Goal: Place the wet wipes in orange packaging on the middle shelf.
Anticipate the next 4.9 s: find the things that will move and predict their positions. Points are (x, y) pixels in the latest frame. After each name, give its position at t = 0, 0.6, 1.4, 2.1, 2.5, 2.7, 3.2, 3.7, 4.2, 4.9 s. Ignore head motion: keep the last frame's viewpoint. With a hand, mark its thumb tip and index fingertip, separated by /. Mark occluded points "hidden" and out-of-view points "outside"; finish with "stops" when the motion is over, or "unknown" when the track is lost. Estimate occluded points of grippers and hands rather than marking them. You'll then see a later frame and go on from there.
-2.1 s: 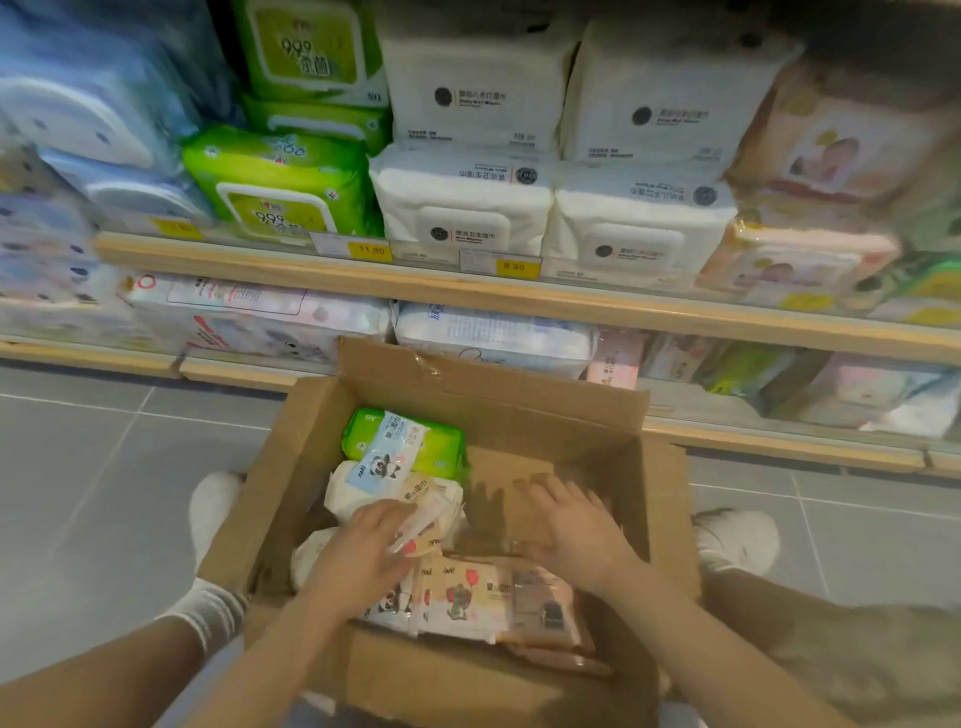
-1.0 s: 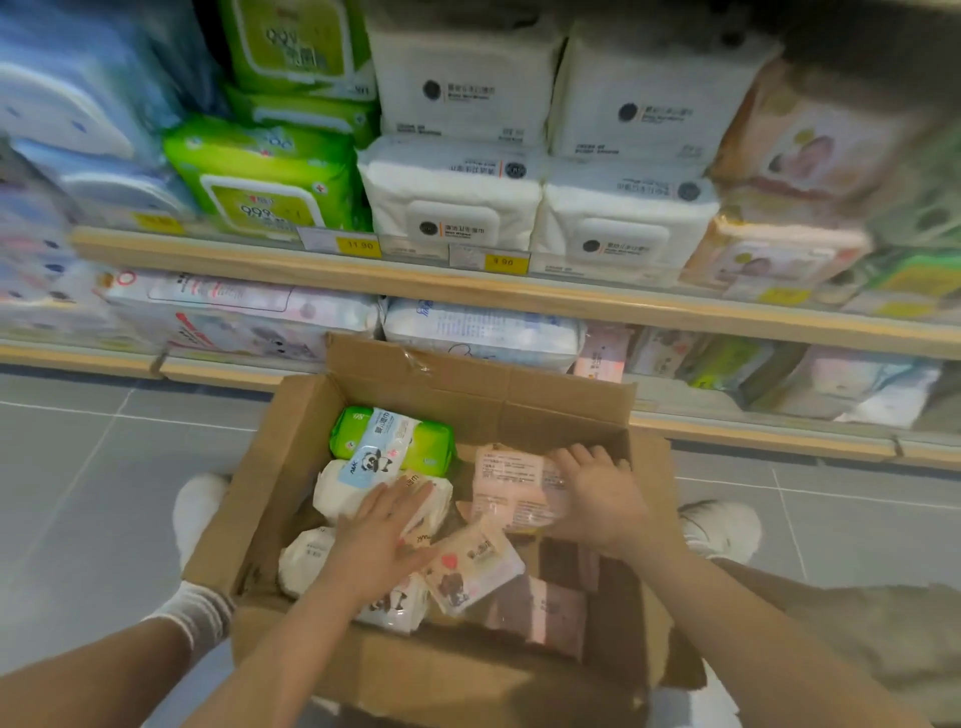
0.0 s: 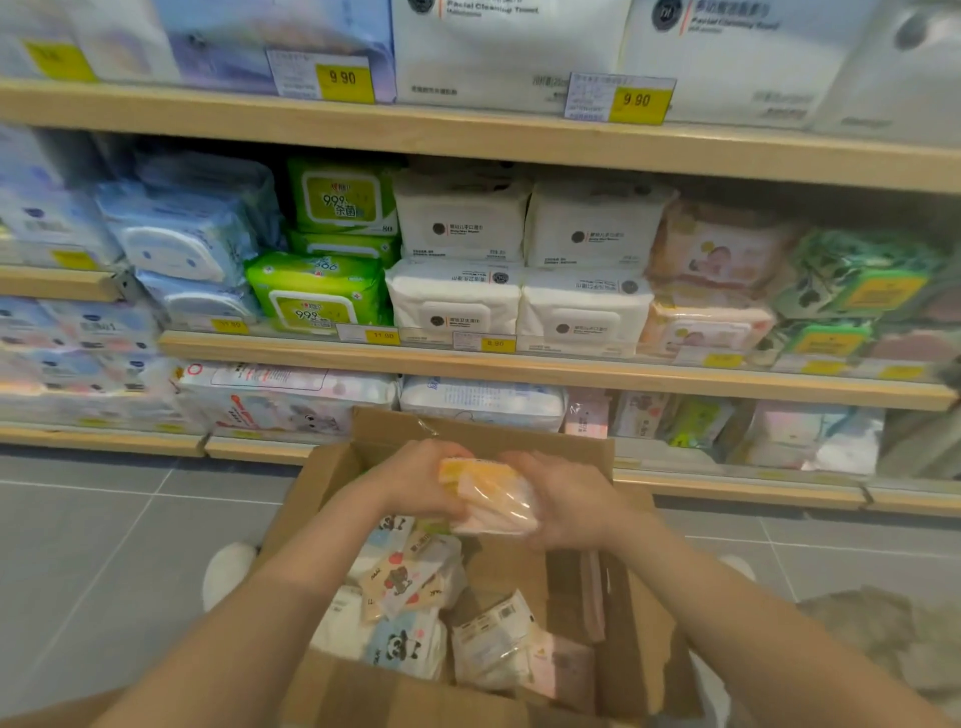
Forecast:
orange baby wipes pack: (486, 497) (413, 505) (272, 478) (279, 475) (280, 472) (281, 473) (216, 421) (152, 374) (174, 372) (429, 413)
green wipes pack: (398, 501) (398, 501) (398, 501) (394, 501) (404, 510) (407, 508) (408, 428) (323, 252) (328, 245) (316, 245)
small blue panda wipes packet: (387, 537) (396, 542) (409, 549) (462, 547) (493, 546) stops
left hand: (465, 512)/(482, 460) (403, 553)/(390, 490) (282, 515)/(250, 485) (289, 514)/(255, 482) (288, 509)/(258, 480) (288, 510)/(256, 479) (218, 471)/(178, 421) (162, 424)/(121, 371) (180, 415)/(148, 367) (436, 454)/(403, 344)
right hand: (518, 540)/(497, 451) (441, 514)/(436, 449) (389, 520)/(378, 501) (397, 521)/(381, 490) (394, 532)/(378, 485) (397, 524)/(377, 481) (394, 438)/(372, 372) (296, 259)/(260, 200) (303, 264)/(261, 196) (463, 432)/(463, 361)

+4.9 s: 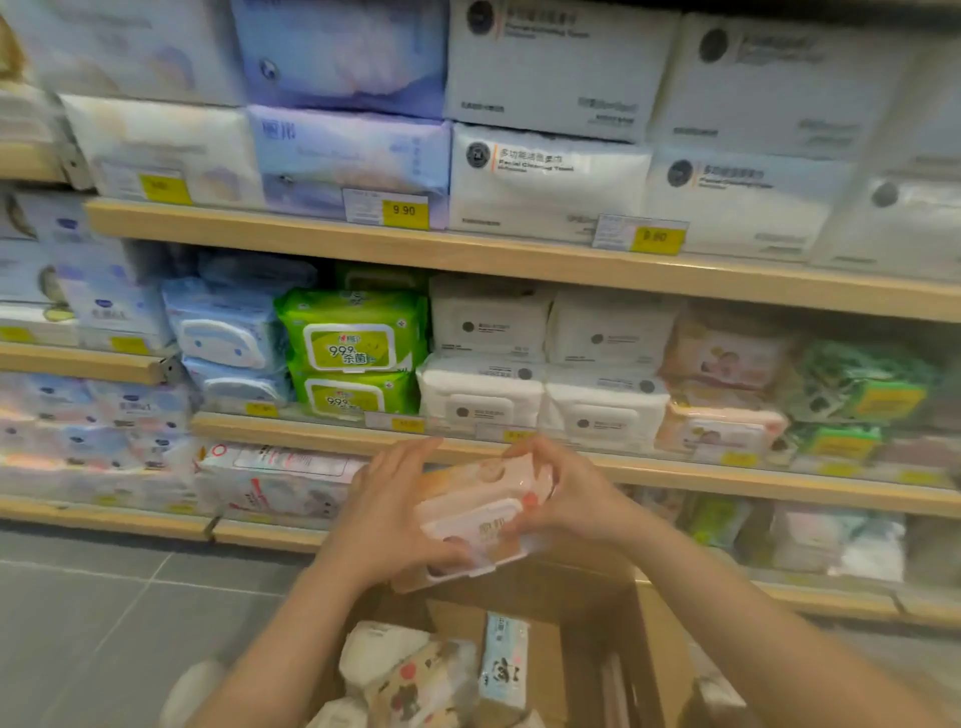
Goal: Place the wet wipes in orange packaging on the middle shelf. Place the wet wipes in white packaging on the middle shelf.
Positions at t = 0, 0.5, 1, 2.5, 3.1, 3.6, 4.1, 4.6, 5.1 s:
orange baby wipes pack: (473, 515) (622, 521) (732, 372) (750, 378) stops
small beige elephant wipes packet: (420, 687) (420, 687) (420, 687) (420, 687) (420, 687) (420, 687) (407, 716) (435, 726) outside
left hand: (478, 558)/(445, 442) (581, 511)/(555, 475) (721, 375)/(687, 347) (729, 386)/(705, 388) (637, 409)/(618, 382) (381, 622)/(370, 599) (335, 682)/(333, 630) (327, 688)/(321, 629) (326, 695)/(315, 630)
right hand: (505, 536)/(504, 462) (680, 519)/(668, 455) (858, 409)/(878, 360) (842, 396)/(862, 359) (745, 428)/(747, 377) (533, 602)/(526, 548) (403, 693)/(394, 657) (448, 708)/(444, 684) outside/(398, 708)

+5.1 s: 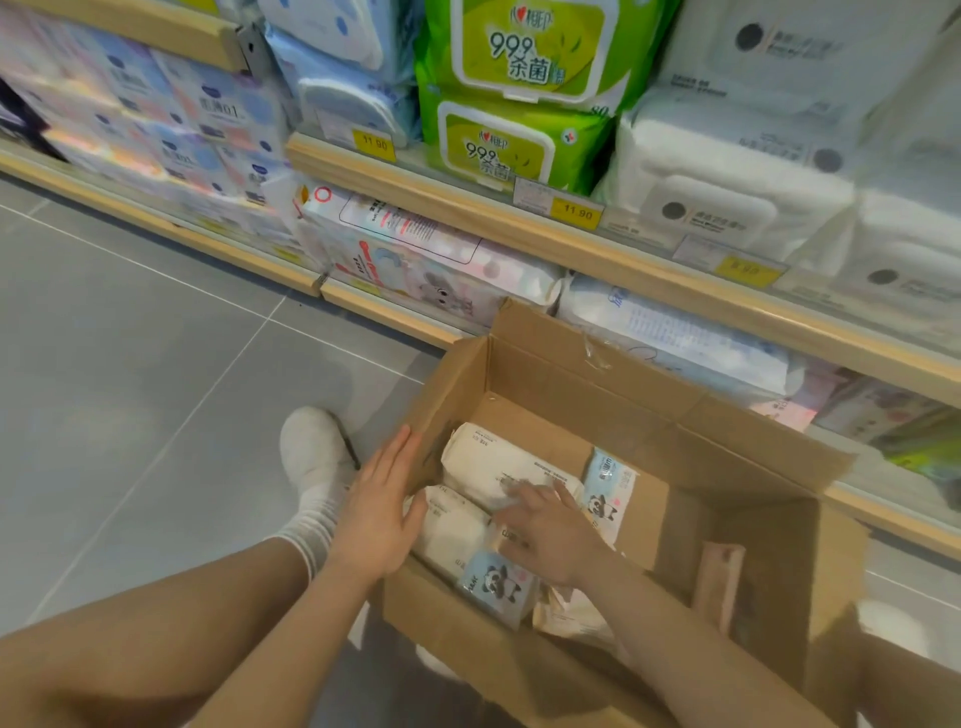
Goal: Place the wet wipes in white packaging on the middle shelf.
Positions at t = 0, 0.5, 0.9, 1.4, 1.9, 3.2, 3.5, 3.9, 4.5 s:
white baby wipes pack: (503, 468) (503, 468) (503, 468) (503, 468) (498, 472) (641, 491) (640, 505) (654, 514) (871, 374)
white wet wipes pack: (453, 533) (453, 533) (453, 533) (453, 533) (453, 533) (522, 520) (507, 522) (521, 523) (572, 398)
small beige elephant wipes packet: (561, 554) (609, 589) stops
small blue panda wipes packet: (499, 581) (499, 581) (502, 578) (544, 583) (544, 583) (544, 583) (544, 583) (544, 583) hidden
left hand: (425, 493)/(419, 431) (427, 491)/(419, 431) (424, 489)/(418, 430) (431, 489)/(421, 431) (429, 487)/(422, 426) (519, 513)/(535, 473) (477, 572)/(532, 485) (504, 548)/(542, 488) (534, 435)/(567, 288)
right hand: (502, 543)/(491, 515) (544, 523)/(535, 490) (506, 541)/(490, 520) (563, 519)/(560, 506) (501, 518)/(507, 433) (643, 529)/(667, 444) (637, 544)/(661, 468) (655, 550)/(672, 466) (881, 445)/(925, 268)

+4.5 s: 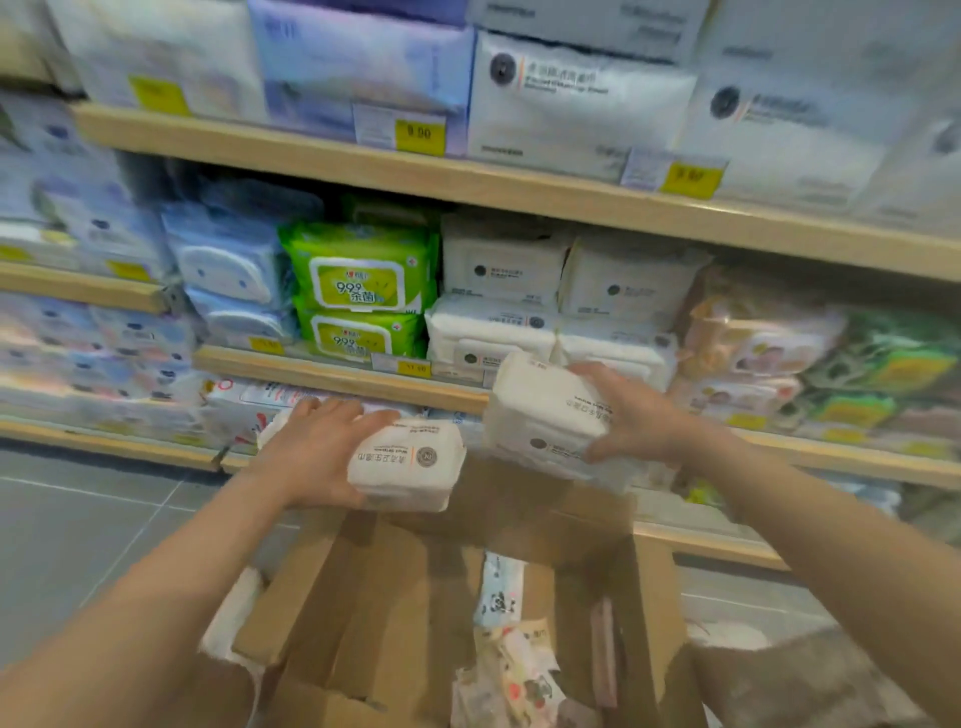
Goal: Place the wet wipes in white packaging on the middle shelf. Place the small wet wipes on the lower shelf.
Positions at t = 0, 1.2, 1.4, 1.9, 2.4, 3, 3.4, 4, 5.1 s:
white baby wipes pack: (563, 423) (487, 284) (487, 284) (487, 284) (493, 287) (479, 287) (481, 288) (483, 287) (488, 302)
white wet wipes pack: (383, 458) (440, 430) (483, 440) (541, 464) (634, 413) (627, 300) (636, 299) (633, 295) (626, 318)
left hand: (382, 501)/(397, 410) (438, 473)/(456, 385) (474, 477)/(478, 380) (518, 433)/(501, 401) (563, 320)/(556, 285) (517, 325)/(536, 258) (510, 334)/(530, 266) (517, 334)/(535, 260) (446, 533)/(486, 502)
right hand: (581, 461)/(569, 366) (470, 481)/(484, 386) (509, 480)/(528, 402) (582, 486)/(575, 438) (613, 431)/(633, 344) (603, 310)/(619, 262) (606, 317)/(600, 251) (607, 317)/(601, 251) (589, 529)/(571, 503)

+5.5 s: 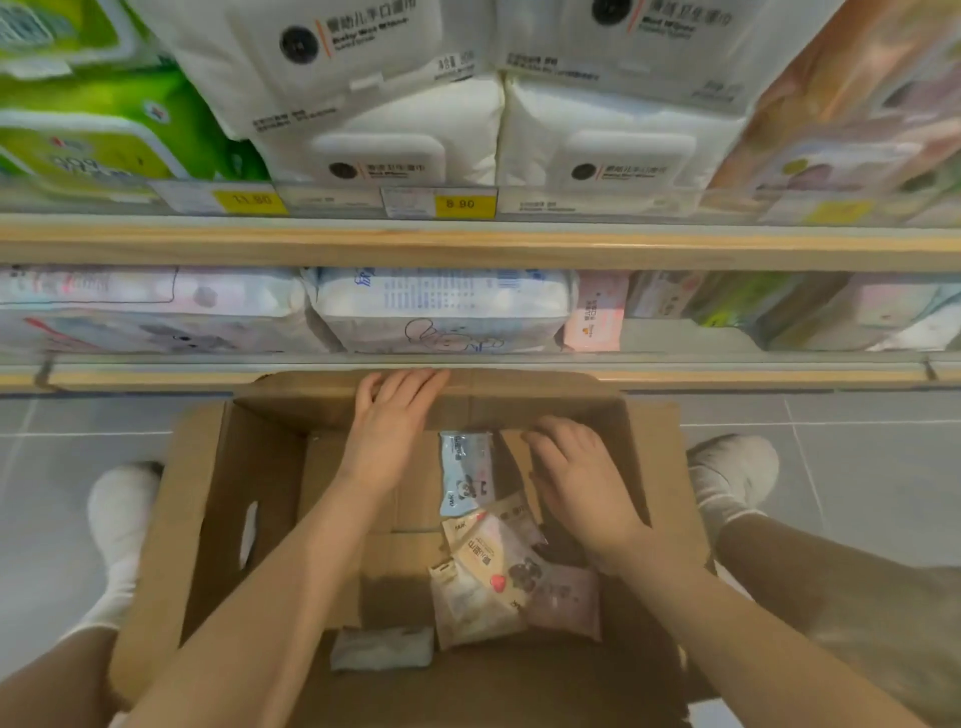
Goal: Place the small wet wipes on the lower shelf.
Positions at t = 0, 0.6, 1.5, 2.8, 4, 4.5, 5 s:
small beige elephant wipes packet: (503, 563) (486, 553) (637, 464) (695, 314) (673, 302) stops
small beige elephant wipes packet: (503, 519) (503, 519) (510, 526) (578, 380) (746, 317) stops
open cardboard box: (420, 548) (426, 565) (452, 529) stops
left hand: (408, 419)/(439, 373) (409, 420)/(440, 371) (499, 542)/(504, 485) (579, 361)/(584, 342) (752, 303)/(746, 303) (740, 325)/(737, 324) (739, 332)/(722, 323)
right hand: (541, 473)/(529, 434) (489, 551)/(495, 520) (629, 451)/(640, 432) (705, 312)/(699, 315) (811, 384)/(818, 349) stops

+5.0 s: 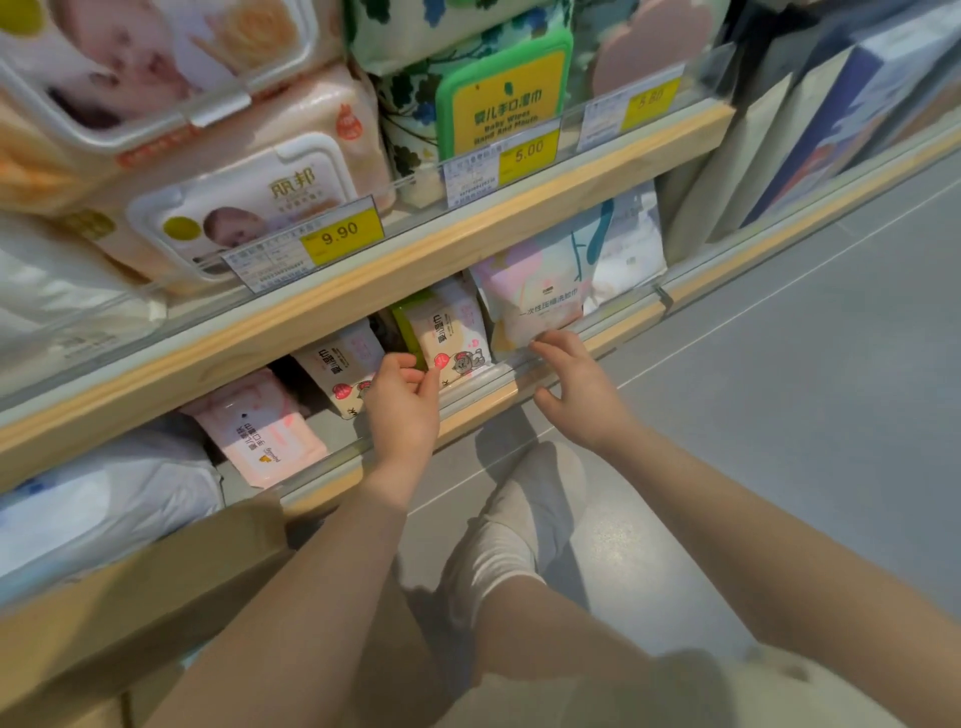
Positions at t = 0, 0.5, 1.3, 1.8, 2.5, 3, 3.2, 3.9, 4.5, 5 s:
small blue panda wipes packet: (240, 697) (240, 697) (233, 684) (274, 659) outside outside outside outside (252, 449) (368, 371)
small blue panda wipes packet: hidden hidden outside outside outside outside outside outside (339, 377) (484, 349)
left hand: (434, 366)/(417, 362) (217, 540)/(210, 508) outside outside outside outside outside outside (154, 499)/(135, 486) (327, 380)/(327, 403)
right hand: (535, 384)/(530, 337) (447, 451)/(423, 383) outside/(184, 721) (232, 723)/(246, 649) outside outside outside outside (382, 340)/(356, 365) (519, 342)/(500, 337)

